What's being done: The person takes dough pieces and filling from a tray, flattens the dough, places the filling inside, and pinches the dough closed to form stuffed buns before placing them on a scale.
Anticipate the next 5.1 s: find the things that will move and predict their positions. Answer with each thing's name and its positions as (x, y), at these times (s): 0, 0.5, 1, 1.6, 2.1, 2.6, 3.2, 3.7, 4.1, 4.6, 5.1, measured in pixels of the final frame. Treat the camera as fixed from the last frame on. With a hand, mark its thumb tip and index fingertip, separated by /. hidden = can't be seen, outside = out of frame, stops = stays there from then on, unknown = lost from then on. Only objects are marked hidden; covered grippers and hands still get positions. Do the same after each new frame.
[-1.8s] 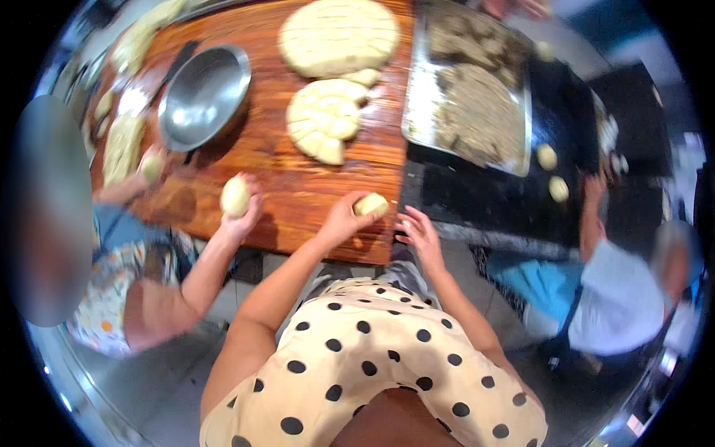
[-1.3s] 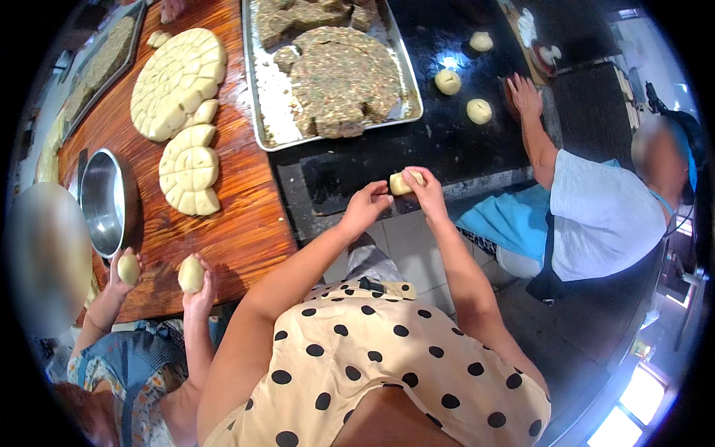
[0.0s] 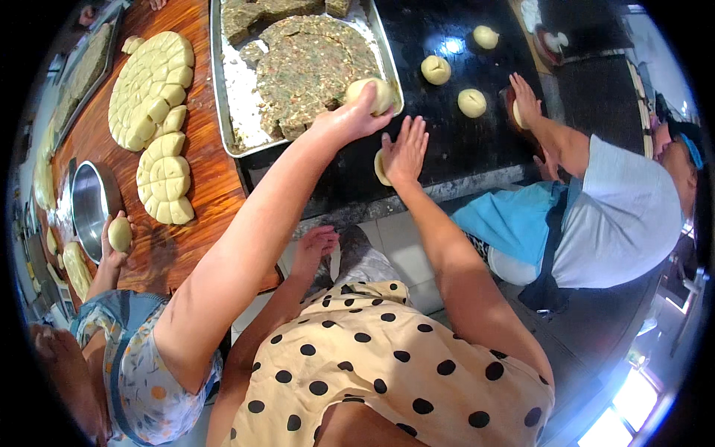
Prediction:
pale dough piece / bun: (384, 168) (386, 154) (392, 161) (389, 161) (381, 213) (341, 240) (287, 228) (267, 216) (225, 154) (244, 119) (278, 90)
brown filling cube: (252, 53) (252, 53) (252, 53) (252, 53) (252, 53) (252, 53) (265, 57) (252, 80) (206, 126) (249, 111) (281, 88)
left hand: (328, 236)/(333, 229) (312, 251)/(318, 246) (317, 248)/(323, 242) (312, 245)/(320, 242) (336, 246)/(335, 228) (330, 231)/(343, 224) (278, 228)/(284, 214) (250, 215)/(260, 200) (191, 152)/(217, 124) (224, 106)/(246, 93) (257, 76)/(273, 68)
right hand: (386, 135)/(410, 117) (375, 147)/(399, 125) (361, 168)/(375, 140) (392, 154)/(416, 136) (386, 215)/(392, 208) (359, 182)/(361, 173) (259, 64)/(254, 55) (253, 86)/(245, 71) (206, 149)/(199, 122) (241, 136)/(231, 98) (304, 44)/(275, 57)

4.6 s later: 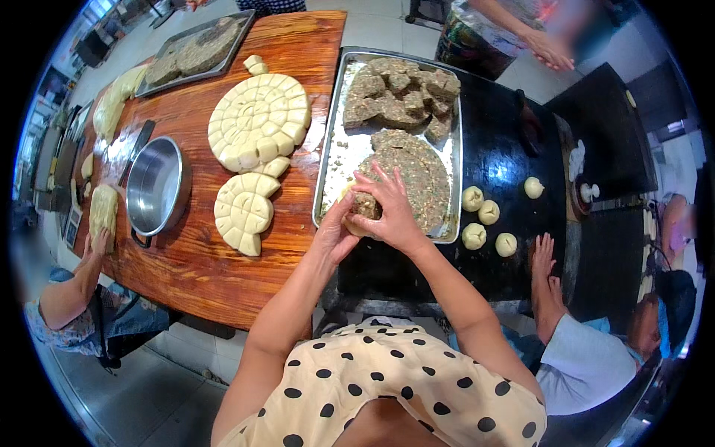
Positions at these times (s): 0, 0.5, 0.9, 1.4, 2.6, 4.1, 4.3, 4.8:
pale dough piece / bun: (356, 208) (386, 197) (387, 213) (375, 229) (383, 209) (381, 229) (386, 227) (373, 216)
brown filling cube: (364, 206) (390, 198) (392, 216) (375, 236) (378, 213) hidden hidden hidden
left hand: (348, 192)/(361, 186) (378, 182)/(386, 176) (389, 198)/(389, 189) (376, 211)/(378, 205) (367, 173)/(390, 183) (385, 180)/(391, 206) (399, 183)/(386, 209) (366, 187)/(380, 188)
right hand: (351, 221)/(355, 188) (418, 174)/(391, 168) (407, 191)/(398, 182) (386, 212)/(384, 207) (397, 191)/(398, 178) (400, 198)/(389, 196) (408, 200)/(395, 198) (385, 202)/(396, 174)

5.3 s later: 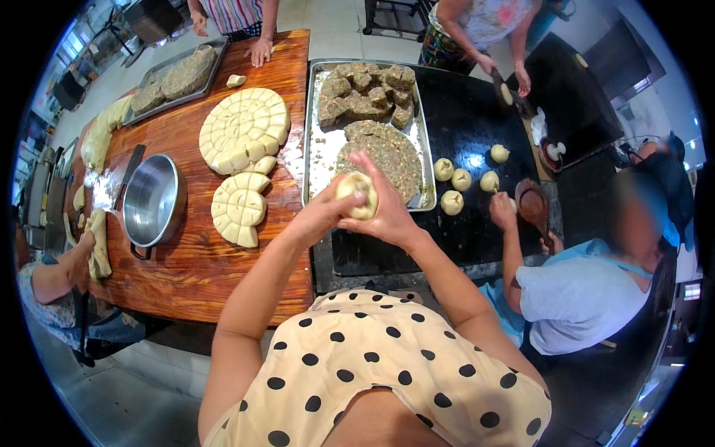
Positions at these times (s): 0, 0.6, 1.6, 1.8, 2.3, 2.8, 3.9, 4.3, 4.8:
pale dough piece / bun: (356, 197) (371, 203) (368, 209) (363, 204) (360, 208) (373, 233) (417, 207) (481, 132) (465, 141)
left hand: (363, 189)/(363, 174) (366, 181)/(372, 174) (342, 186)/(361, 180) (338, 183)/(359, 177) (341, 175)/(366, 162) (370, 189)/(393, 197) (412, 174)/(425, 187) (359, 197)/(362, 201) (219, 231)/(208, 233)
right hand: (345, 216)/(358, 157) (368, 188)/(367, 163) (349, 211)/(360, 194) (351, 207)/(364, 183) (365, 193)/(364, 176) (370, 221)/(364, 198) (428, 186)/(425, 181) (487, 128)/(490, 124) (315, 214)/(310, 206)

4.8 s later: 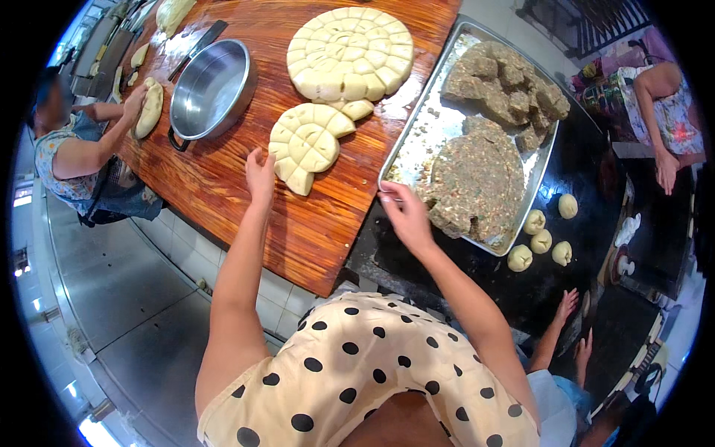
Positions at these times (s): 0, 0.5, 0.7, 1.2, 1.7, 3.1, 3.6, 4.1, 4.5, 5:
curved strip of scored dough: (285, 169) (290, 165) (287, 166) (329, 227) (411, 251) (415, 259) stops
pale dough piece / bun: (301, 184) (315, 181) (315, 178) (367, 228) (474, 285) (475, 286) (477, 281) (474, 274) (486, 277) (471, 278)
left hand: (274, 153)/(262, 148) (292, 130)/(294, 134) (283, 140)/(288, 141) (311, 211)/(325, 205) (398, 239)/(394, 237) (368, 258)/(370, 240) (432, 214)/(419, 171) (401, 226)/(396, 197) (394, 233)/(396, 223) (378, 273)/(383, 257)
right hand: (388, 197)/(388, 184) (306, 188)/(326, 177) (308, 188)/(326, 177) (352, 229)/(372, 215) (463, 287)/(481, 279) (482, 259)/(507, 268) (481, 279)/(502, 284) (489, 271)/(501, 275) (488, 276)/(494, 278) (501, 260)/(520, 273)

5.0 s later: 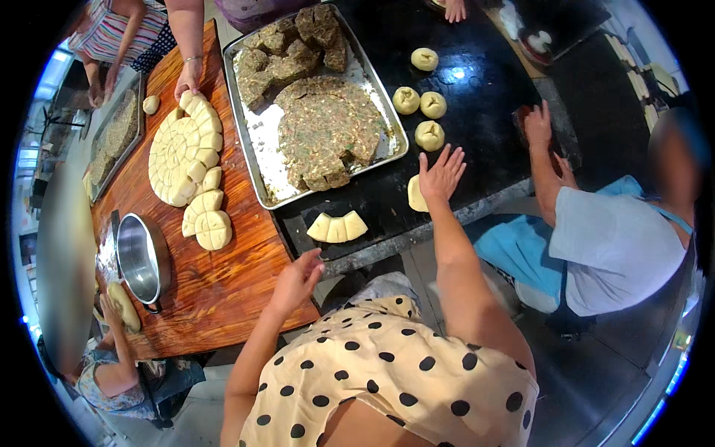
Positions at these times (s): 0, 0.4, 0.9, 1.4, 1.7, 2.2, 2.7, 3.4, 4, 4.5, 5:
pale dough piece / bun: (421, 192) (421, 189) (428, 188) (345, 231) (313, 251) (300, 262) (308, 226) (311, 179) (322, 173) (332, 203) (296, 213)
brown filling cube: (337, 178) (337, 178) (337, 178) (337, 178) (337, 178) (335, 174) (333, 159) (288, 183) (310, 184) (323, 207) (284, 214)
left hand: (323, 266)/(318, 252) (330, 275)/(326, 260) (331, 261)/(328, 248) (324, 230)/(338, 216) (289, 245)/(303, 234) (280, 255)/(298, 241) (294, 219)/(305, 209) (292, 171)/(300, 159) (316, 166)/(316, 156) (311, 176)/(328, 179) (266, 186)/(293, 182)
right hand: (426, 155)/(454, 145) (415, 155)/(448, 146) (427, 182)/(435, 172) (353, 209)/(356, 204) (349, 151)/(360, 159) (339, 156)/(349, 161) (345, 151)/(356, 146) (343, 147)/(337, 127) (323, 151)/(319, 141) (325, 170)/(320, 175) (290, 183)/(289, 172)

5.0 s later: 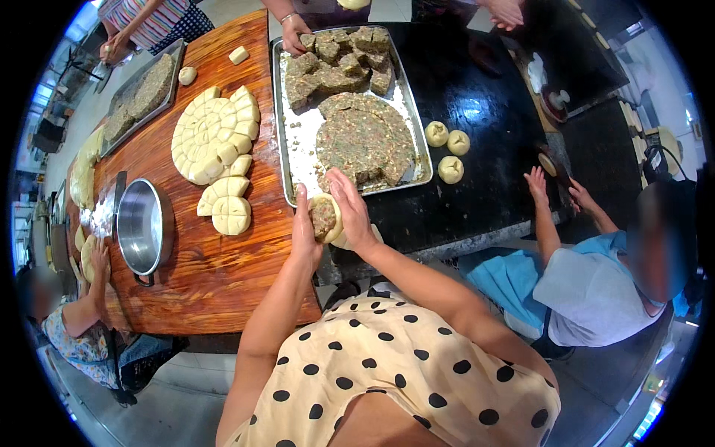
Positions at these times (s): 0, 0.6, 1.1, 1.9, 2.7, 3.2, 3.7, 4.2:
pale dough piece / bun: (325, 218) (331, 207) (325, 222) (318, 215) (341, 213) (348, 214) (345, 229) (339, 223)
brown filling cube: (322, 217) (322, 212) (321, 223) (311, 221) (328, 228) (334, 239) hidden hidden
left hand: (302, 187)/(324, 189) (303, 183)/(325, 176) (307, 186)/(327, 196) (302, 183)/(321, 187) (342, 181)/(311, 156) (349, 211)/(348, 184) (348, 215)/(350, 183) (328, 196)/(339, 181)
right hand: (329, 189)/(326, 179) (338, 180)/(325, 180) (325, 194)/(317, 188) (324, 192)/(313, 176) (321, 236)/(338, 179) (331, 242)/(339, 186) (337, 244)/(328, 198) (326, 211)/(324, 173)

